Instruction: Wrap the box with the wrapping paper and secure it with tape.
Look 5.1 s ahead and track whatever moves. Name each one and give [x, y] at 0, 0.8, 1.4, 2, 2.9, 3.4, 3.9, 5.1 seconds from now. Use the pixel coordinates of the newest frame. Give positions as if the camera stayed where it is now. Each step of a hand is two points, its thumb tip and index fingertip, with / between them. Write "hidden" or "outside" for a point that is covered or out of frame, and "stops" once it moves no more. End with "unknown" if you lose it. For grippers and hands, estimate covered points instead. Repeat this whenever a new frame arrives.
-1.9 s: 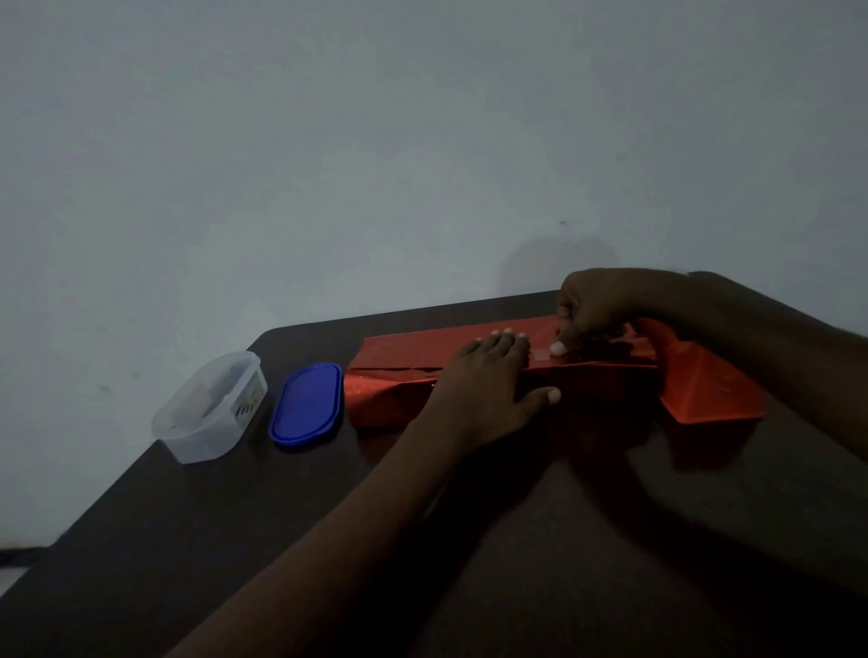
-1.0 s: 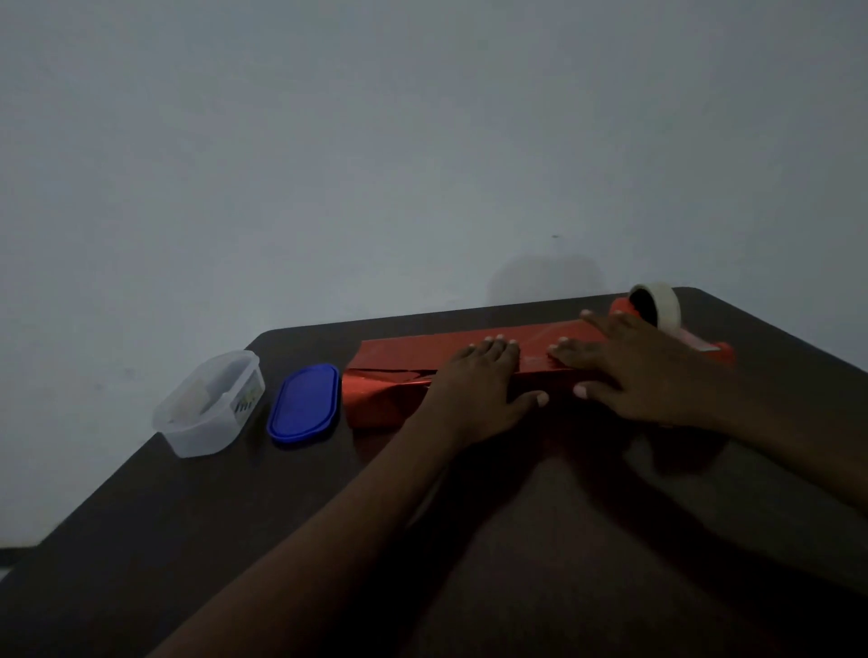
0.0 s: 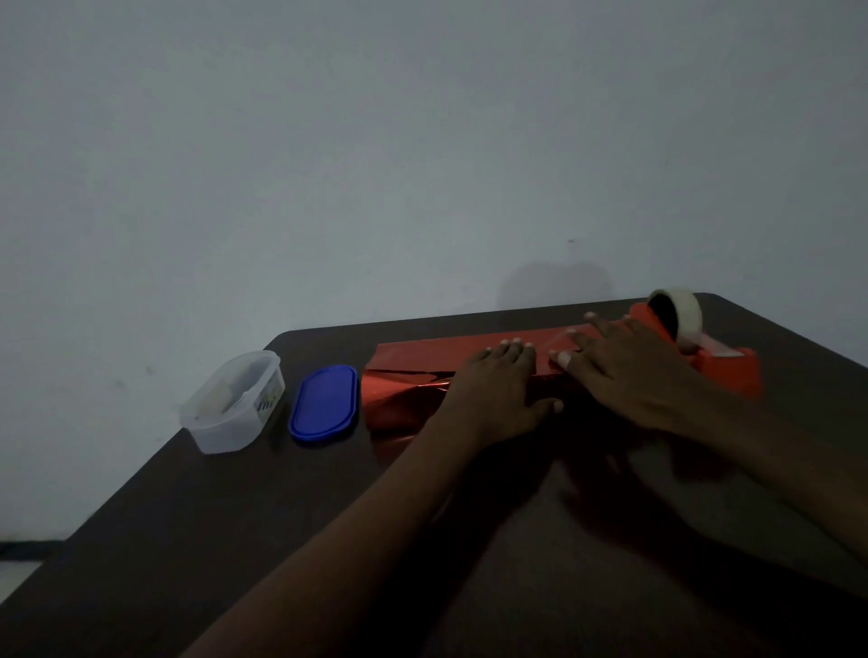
strip of clear tape: hidden hidden hidden [733, 371] [636, 345] [538, 318] [530, 323] [471, 367]
left hand: [558, 397]/[528, 337] [559, 395]/[531, 337] [563, 394]/[534, 335] [567, 396]/[534, 335] [563, 395]/[534, 334] [567, 389]/[535, 336] [471, 390]/[437, 337] [470, 388]/[440, 341]
right hand: [562, 353]/[564, 327] [708, 310]/[737, 332] [721, 332]/[721, 336] [744, 380]/[737, 396] [652, 356]/[642, 372] [546, 314]/[540, 330] [535, 322]/[537, 340] [469, 367]/[487, 364]

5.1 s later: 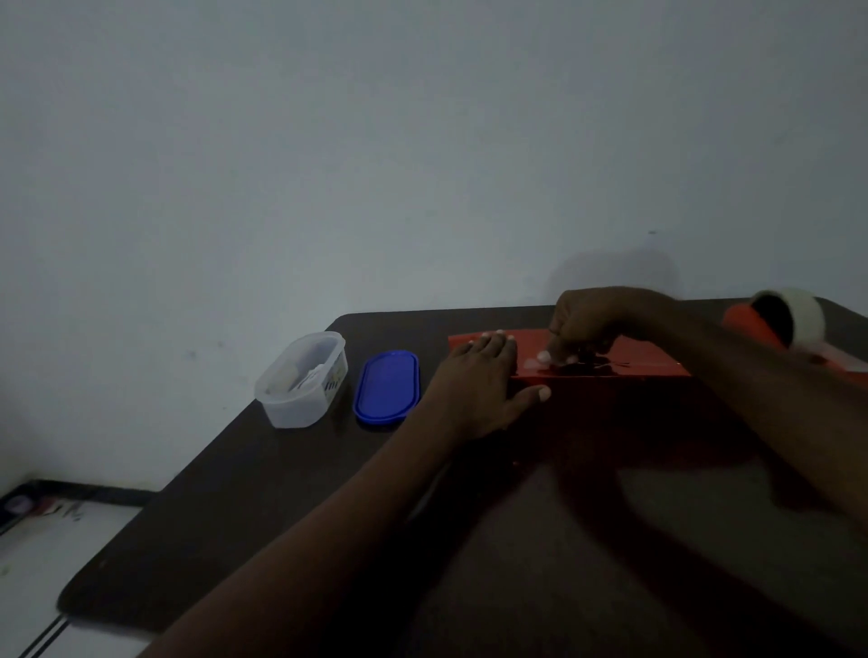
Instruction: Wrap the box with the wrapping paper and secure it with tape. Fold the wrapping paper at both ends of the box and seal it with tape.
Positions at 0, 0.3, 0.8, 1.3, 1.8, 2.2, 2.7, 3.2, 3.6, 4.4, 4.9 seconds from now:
box wrapped in shiny red paper: [597, 369] [599, 367] [592, 367] [589, 363] [589, 363] [573, 363] [573, 370] [565, 365] [574, 254] [595, 303] [595, 307]
left hand: [544, 386]/[510, 334] [544, 387]/[509, 334] [544, 386]/[509, 333] [554, 386]/[530, 325] [549, 396]/[526, 344] [557, 390]/[535, 359] [567, 317]/[545, 307] [546, 312]/[527, 332] [533, 222]/[536, 212] [551, 305]/[542, 269] [671, 214]/[647, 194]
right hand: [543, 363]/[564, 361] [542, 366]/[567, 359] [572, 357]/[594, 340] [580, 384]/[549, 354] [587, 377]/[569, 357] [609, 376]/[570, 346] [626, 346]/[655, 372] [608, 320]/[625, 348] [614, 230]/[634, 208] [649, 288]/[632, 240] [644, 286]/[633, 240]

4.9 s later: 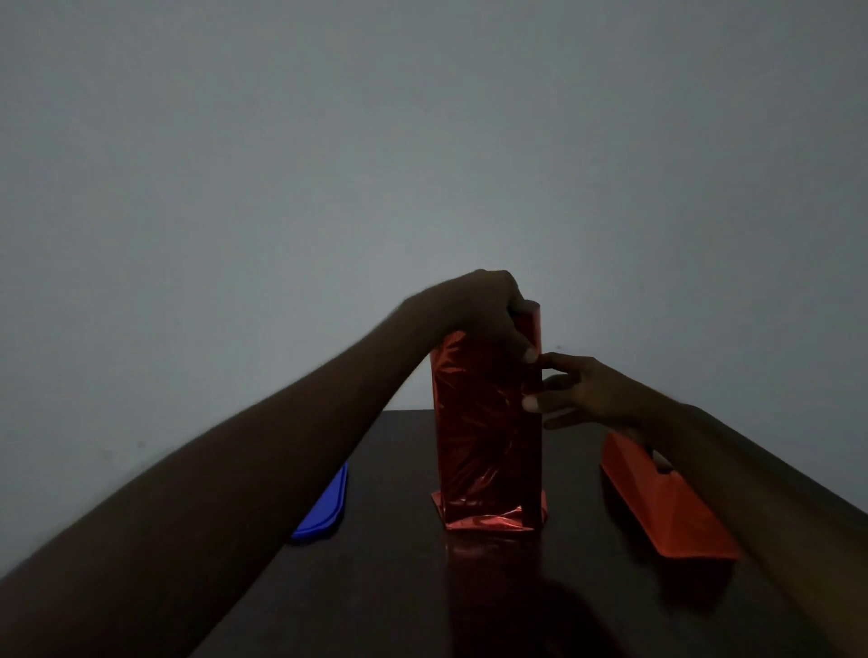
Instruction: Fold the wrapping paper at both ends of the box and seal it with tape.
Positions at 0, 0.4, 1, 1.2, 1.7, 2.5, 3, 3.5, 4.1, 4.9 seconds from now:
left hand: [535, 354]/[522, 334] [537, 328]/[524, 333] [546, 313]/[519, 310] [514, 317]/[531, 300] [494, 305]/[509, 291] [449, 355]/[454, 347] [452, 352]/[458, 344] [463, 358]/[465, 346] [463, 356]/[471, 350] [474, 360]/[476, 352]
right hand: [524, 407]/[518, 367] [526, 409]/[517, 366] [527, 403]/[518, 360] [529, 404]/[519, 361] [531, 403]/[522, 357] [526, 403]/[514, 359] [497, 356]/[512, 284] [498, 378]/[495, 360] [498, 414]/[497, 393] [554, 382]/[554, 359]

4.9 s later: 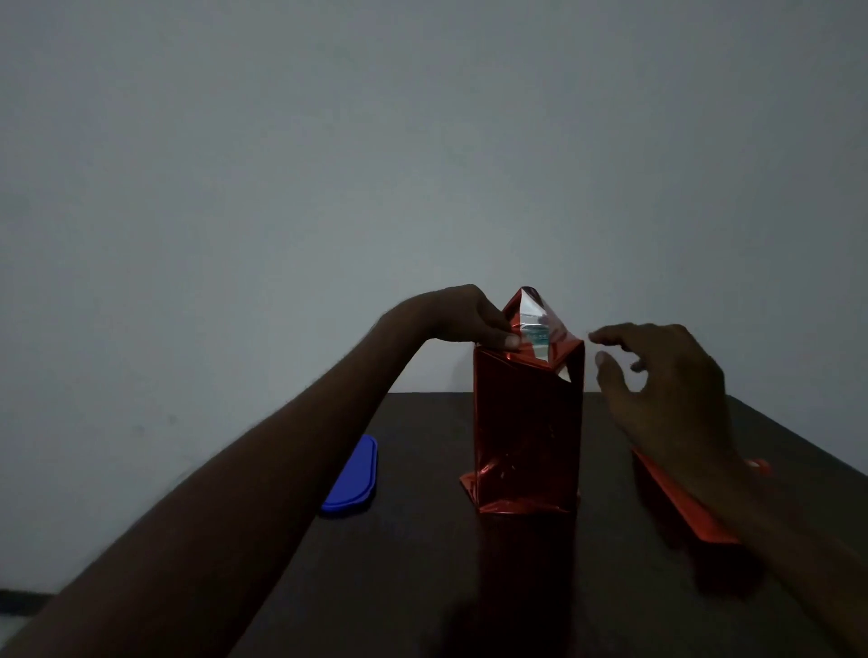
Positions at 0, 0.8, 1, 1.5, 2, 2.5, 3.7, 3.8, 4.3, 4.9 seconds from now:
box wrapped in shiny red paper: [528, 421] [557, 423] stops
strip of clear tape: hidden hidden hidden [747, 473] [751, 476] hidden [571, 302] [570, 301] [574, 330] [560, 328]
left hand: [514, 340]/[514, 332] [548, 338]/[548, 332] stops
right hand: [600, 362]/[601, 339] [739, 469]/[766, 451] [738, 440]/[742, 449] [754, 478]/[747, 494] [746, 486]/[747, 495] [662, 348]/[660, 357] [568, 294]/[594, 286] [569, 288]/[606, 291] [572, 341]/[582, 345] [551, 325]/[579, 337]

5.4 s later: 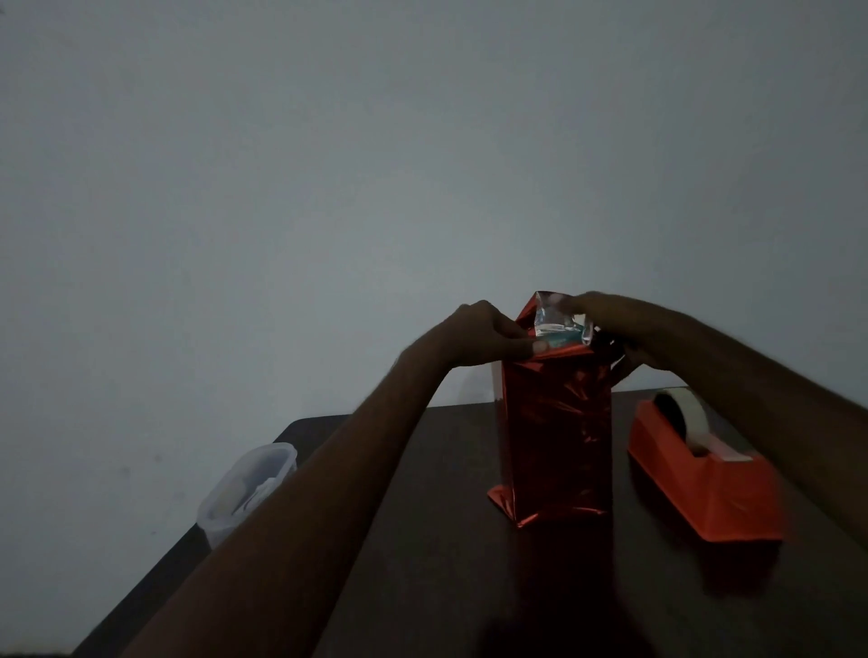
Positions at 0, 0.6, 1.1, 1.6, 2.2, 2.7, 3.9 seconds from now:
left hand: [539, 343]/[529, 342] [519, 341]/[478, 307] [513, 318]/[494, 317] [523, 313]/[524, 303] [513, 332]/[512, 309] [494, 322]/[500, 310] [507, 301]/[520, 298]
right hand: [547, 305]/[562, 326] [591, 253]/[579, 256] [542, 375]/[552, 338] [585, 368]/[573, 343] [587, 340]/[567, 345] [586, 333]/[564, 344] [582, 325]/[561, 338]

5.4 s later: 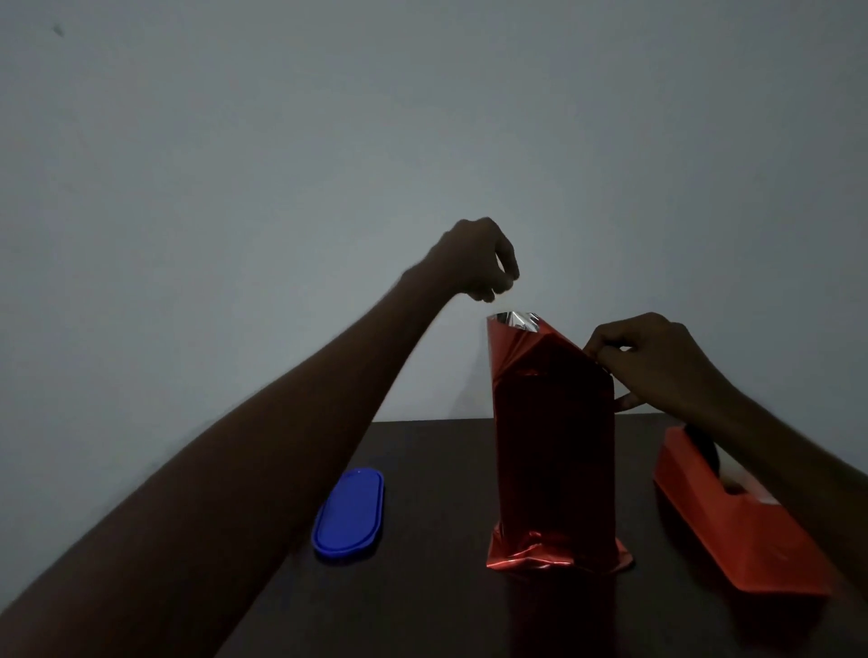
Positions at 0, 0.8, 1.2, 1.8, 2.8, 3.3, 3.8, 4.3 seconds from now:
left hand: [504, 285]/[510, 282] [479, 303]/[482, 304] [506, 364]/[507, 361] [513, 363]/[519, 359] [529, 369]/[534, 357] [529, 369]/[538, 355] [541, 374]/[546, 357] [556, 381]/[555, 367]
right hand: [603, 352]/[580, 365] [559, 348]/[574, 370] [565, 359]/[577, 370] [569, 357]/[577, 368] [560, 382]/[578, 376] [563, 385]/[578, 375] [572, 381]/[575, 374] [573, 361]/[533, 357]

